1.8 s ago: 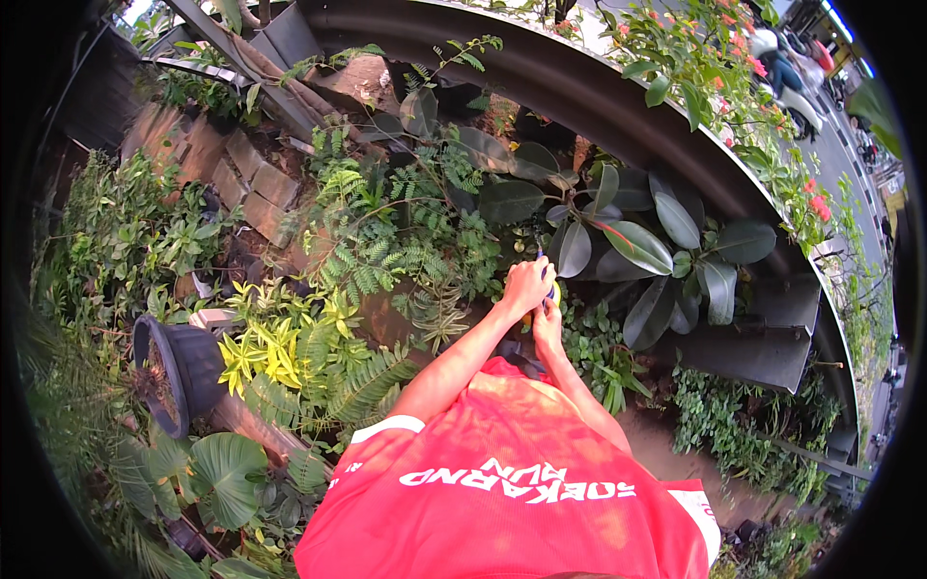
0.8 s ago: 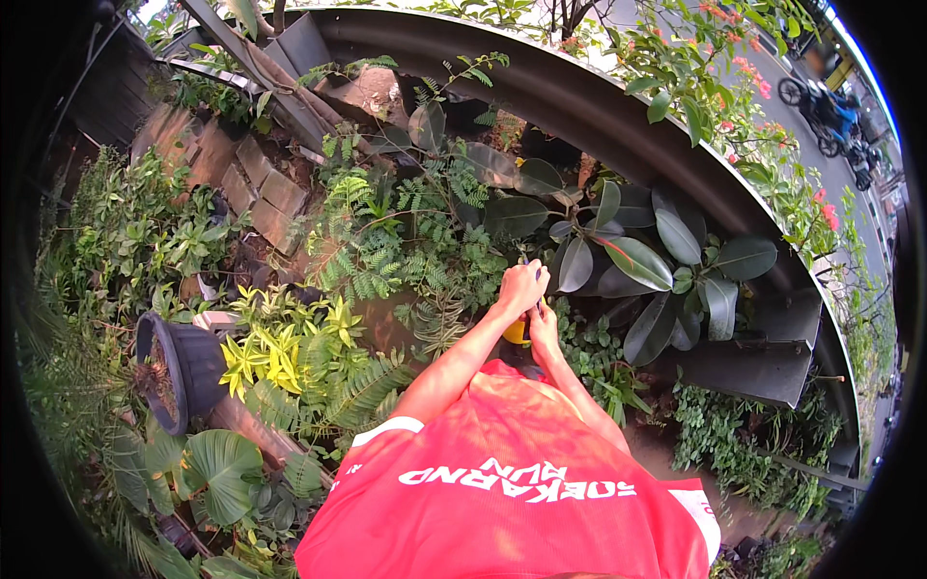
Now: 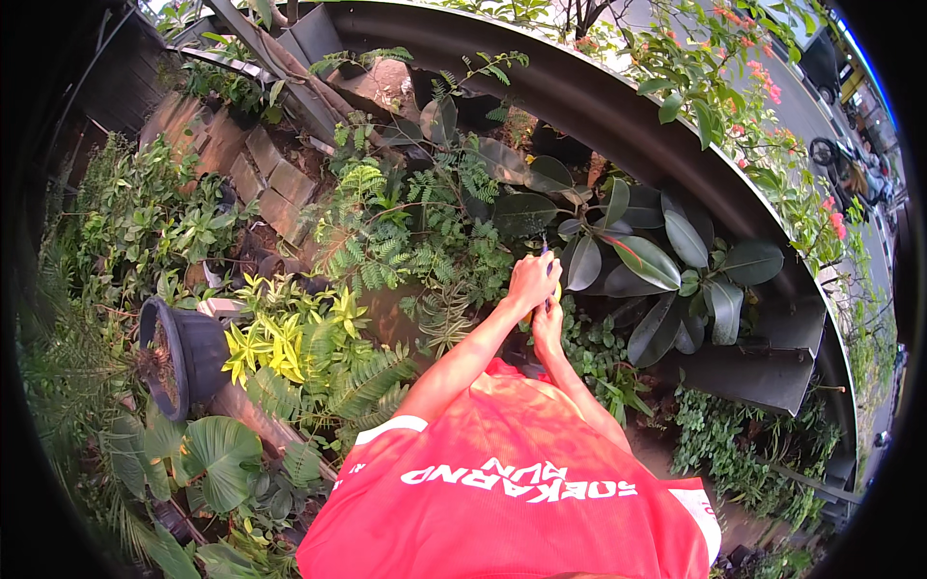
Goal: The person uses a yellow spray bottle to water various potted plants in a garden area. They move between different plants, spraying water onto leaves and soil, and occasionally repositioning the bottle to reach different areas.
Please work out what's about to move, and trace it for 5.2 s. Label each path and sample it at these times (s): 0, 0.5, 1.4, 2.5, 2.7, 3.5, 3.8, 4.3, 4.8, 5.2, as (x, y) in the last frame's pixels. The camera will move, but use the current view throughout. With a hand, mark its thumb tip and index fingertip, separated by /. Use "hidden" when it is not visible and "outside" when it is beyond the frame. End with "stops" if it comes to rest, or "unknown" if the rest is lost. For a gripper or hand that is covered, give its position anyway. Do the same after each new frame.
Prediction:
yellow spray bottle with blue top: (542, 294) (510, 315) (497, 328) (442, 342) (433, 351) (429, 337) (430, 325) (419, 323) (412, 303) (445, 331)
left hand: (557, 262)/(550, 264) (521, 268)/(513, 275) (493, 302)/(489, 311) (445, 315)/(439, 324) (437, 319)/(434, 326) (410, 286)/(408, 296) (423, 288)/(422, 291) (409, 293)/(408, 298) (401, 267)/(400, 274) (429, 280)/(428, 287)
right hand: (540, 295)/(533, 292) (514, 305)/(508, 312) (499, 341)/(493, 342) (447, 352)/(443, 355) (444, 357)/(438, 362) (439, 341)/(434, 341) (432, 333)/(426, 329) (424, 333)/(418, 328) (418, 311)/(409, 306) (442, 319)/(436, 322)

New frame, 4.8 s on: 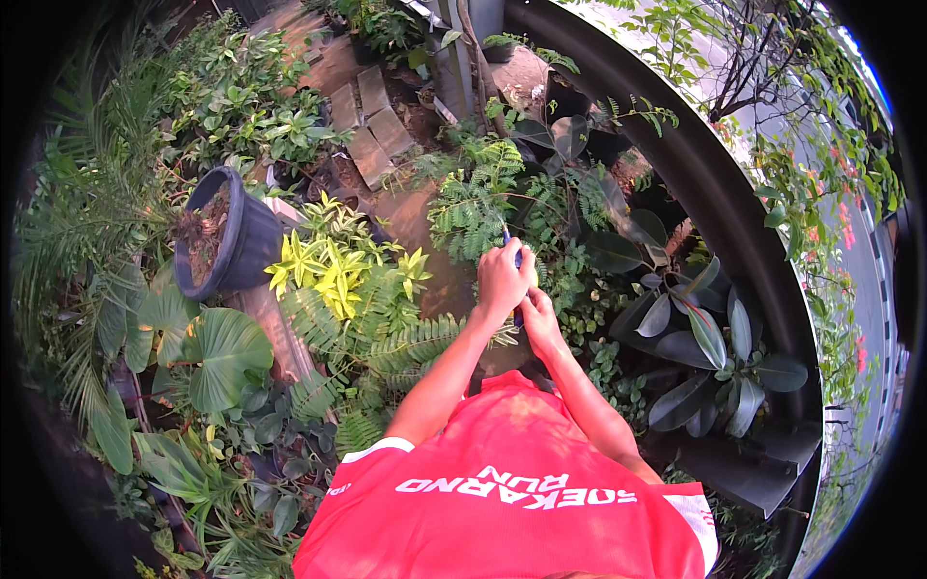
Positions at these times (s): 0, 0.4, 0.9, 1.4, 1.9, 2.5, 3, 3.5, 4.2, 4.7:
yellow spray bottle with blue top: (517, 287) (524, 326) (533, 299) (540, 287) (535, 304) (535, 307) (532, 321) (539, 303) (557, 316) (554, 303)
left hand: (527, 250)/(520, 255) (534, 273)/(527, 279) (547, 264)/(540, 267) (559, 262)/(549, 263) (553, 263)/(545, 267) (552, 266)/(544, 271) (545, 269)/(536, 273) (556, 270)/(547, 271) (577, 276)/(568, 279) (572, 275)/(563, 278)
right hand: (517, 296)/(507, 288) (524, 314)/(515, 315) (532, 302)/(524, 299) (541, 296)/(533, 292) (539, 301)/(529, 303) (538, 309)/(530, 310) (532, 309)/(524, 312) (538, 305)/(530, 304) (559, 309)/(550, 309) (553, 309)/(544, 307)

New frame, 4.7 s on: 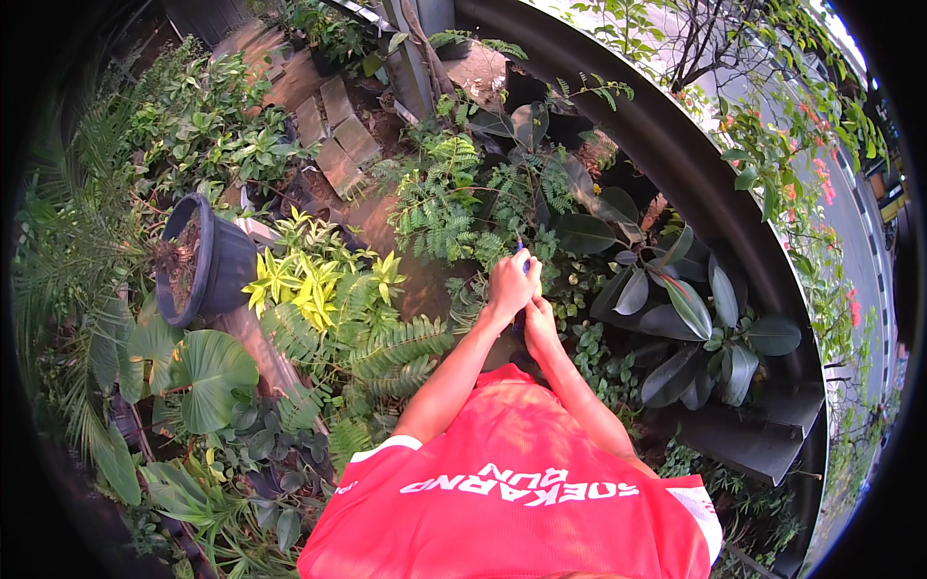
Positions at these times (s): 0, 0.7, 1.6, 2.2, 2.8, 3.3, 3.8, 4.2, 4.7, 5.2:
yellow spray bottle with blue top: (523, 291) (523, 303) (519, 328) (524, 320) (531, 314) (534, 305) (527, 319) (531, 327) (541, 309) (524, 318)
left hand: (537, 261)/(530, 264) (537, 273)/(529, 276) (532, 276)/(525, 280) (541, 276)/(534, 281) (546, 276)/(538, 283) (551, 276)/(543, 277) (550, 282)/(543, 284) (555, 284)/(548, 286) (562, 277)/(554, 280) (547, 277)/(538, 282)
right hand: (523, 296)/(514, 296) (523, 304)/(514, 306) (520, 315)/(514, 319) (528, 310)/(518, 311) (533, 309)/(523, 310) (536, 307)/(525, 307) (538, 311)/(527, 316) (536, 313)/(527, 314) (539, 308)/(531, 303) (531, 309)/(521, 309)

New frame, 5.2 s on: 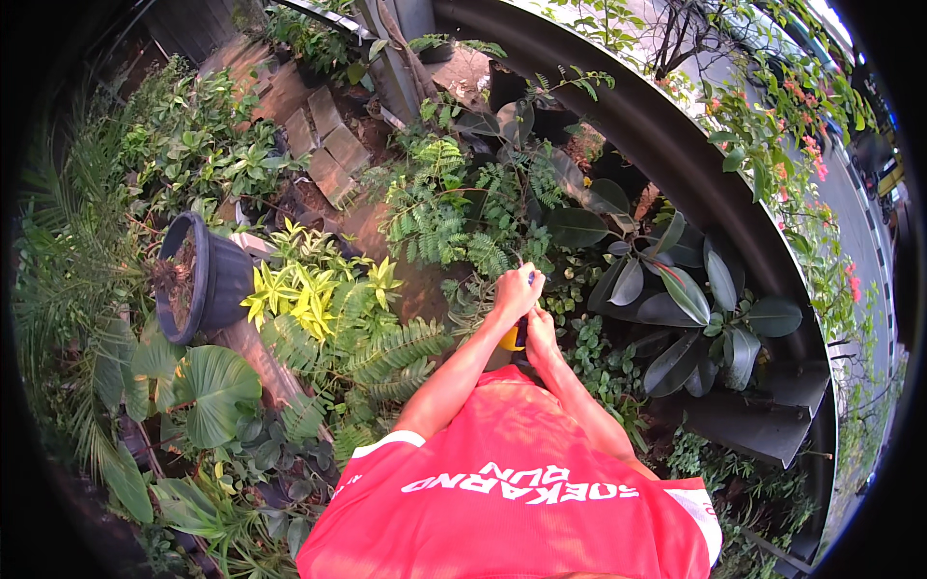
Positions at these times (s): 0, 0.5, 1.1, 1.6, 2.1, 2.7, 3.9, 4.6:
yellow spray bottle with blue top: (520, 314) (508, 329) (505, 319) (512, 298) (509, 303) (508, 321) (486, 328) (399, 349)
left hand: (540, 273)/(532, 278) (518, 275)/(512, 279) (507, 270)/(501, 275) (523, 265)/(517, 266) (523, 267)/(516, 269) (520, 269)/(513, 275) (482, 321)/(488, 334) (390, 356)/(414, 347)
right hand: (526, 306)/(517, 306) (512, 310)/(503, 314) (504, 309)/(497, 313) (512, 299)/(502, 301) (514, 301)/(504, 303) (513, 306)/(504, 310) (491, 331)/(485, 333) (408, 355)/(407, 352)

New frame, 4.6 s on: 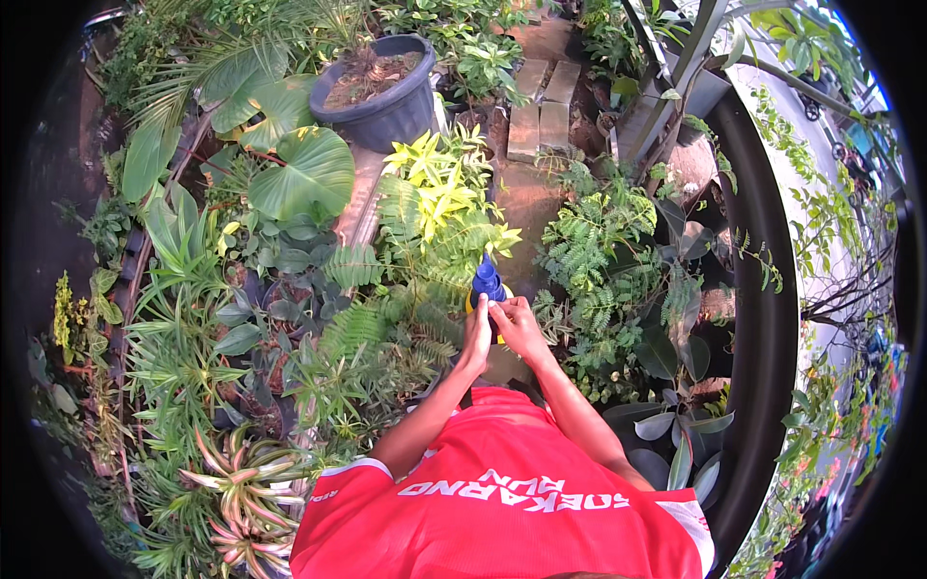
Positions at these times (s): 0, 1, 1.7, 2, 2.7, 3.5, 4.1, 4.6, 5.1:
yellow spray bottle with blue top: (488, 298) (428, 274) (424, 258) (435, 263) (431, 268) (432, 273) (439, 281) (440, 273) (431, 265)
left hand: (479, 296)/(498, 308) (438, 280)/(452, 283) (444, 266)/(454, 265) (453, 272)/(458, 274) (451, 273)/(461, 270) (449, 278)/(455, 284) (455, 282)/(462, 289) (454, 280)/(463, 283) (448, 281)/(455, 286)
right hand: (491, 309)/(488, 305) (434, 240)/(440, 240) (429, 188)/(436, 190) (414, 179)/(419, 179) (417, 215)/(427, 231) (431, 226)/(440, 235) (442, 232)/(450, 241) (442, 235)/(450, 244) (430, 233)/(440, 242)

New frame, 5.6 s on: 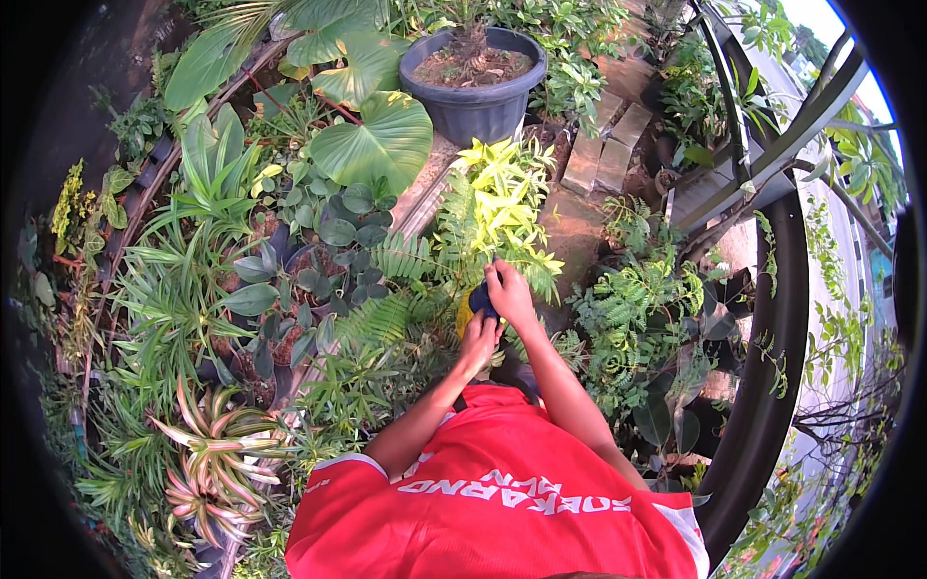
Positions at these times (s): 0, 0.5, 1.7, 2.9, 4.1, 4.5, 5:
yellow spray bottle with blue top: (481, 305) (481, 299) (464, 326) (462, 327) (464, 320) (488, 295) (474, 309)
left hand: (492, 316)/(498, 322) (487, 317)/(496, 320) (472, 340)/(481, 340) (468, 344)/(479, 342) (470, 336)/(480, 337) (487, 317)/(498, 318) (478, 330)/(489, 331)
right hand: (489, 266)/(496, 277) (508, 261)/(498, 270) (471, 277)/(464, 282) (475, 280)/(458, 286) (481, 279)/(467, 280) (512, 269)/(503, 266) (500, 270)/(491, 270)

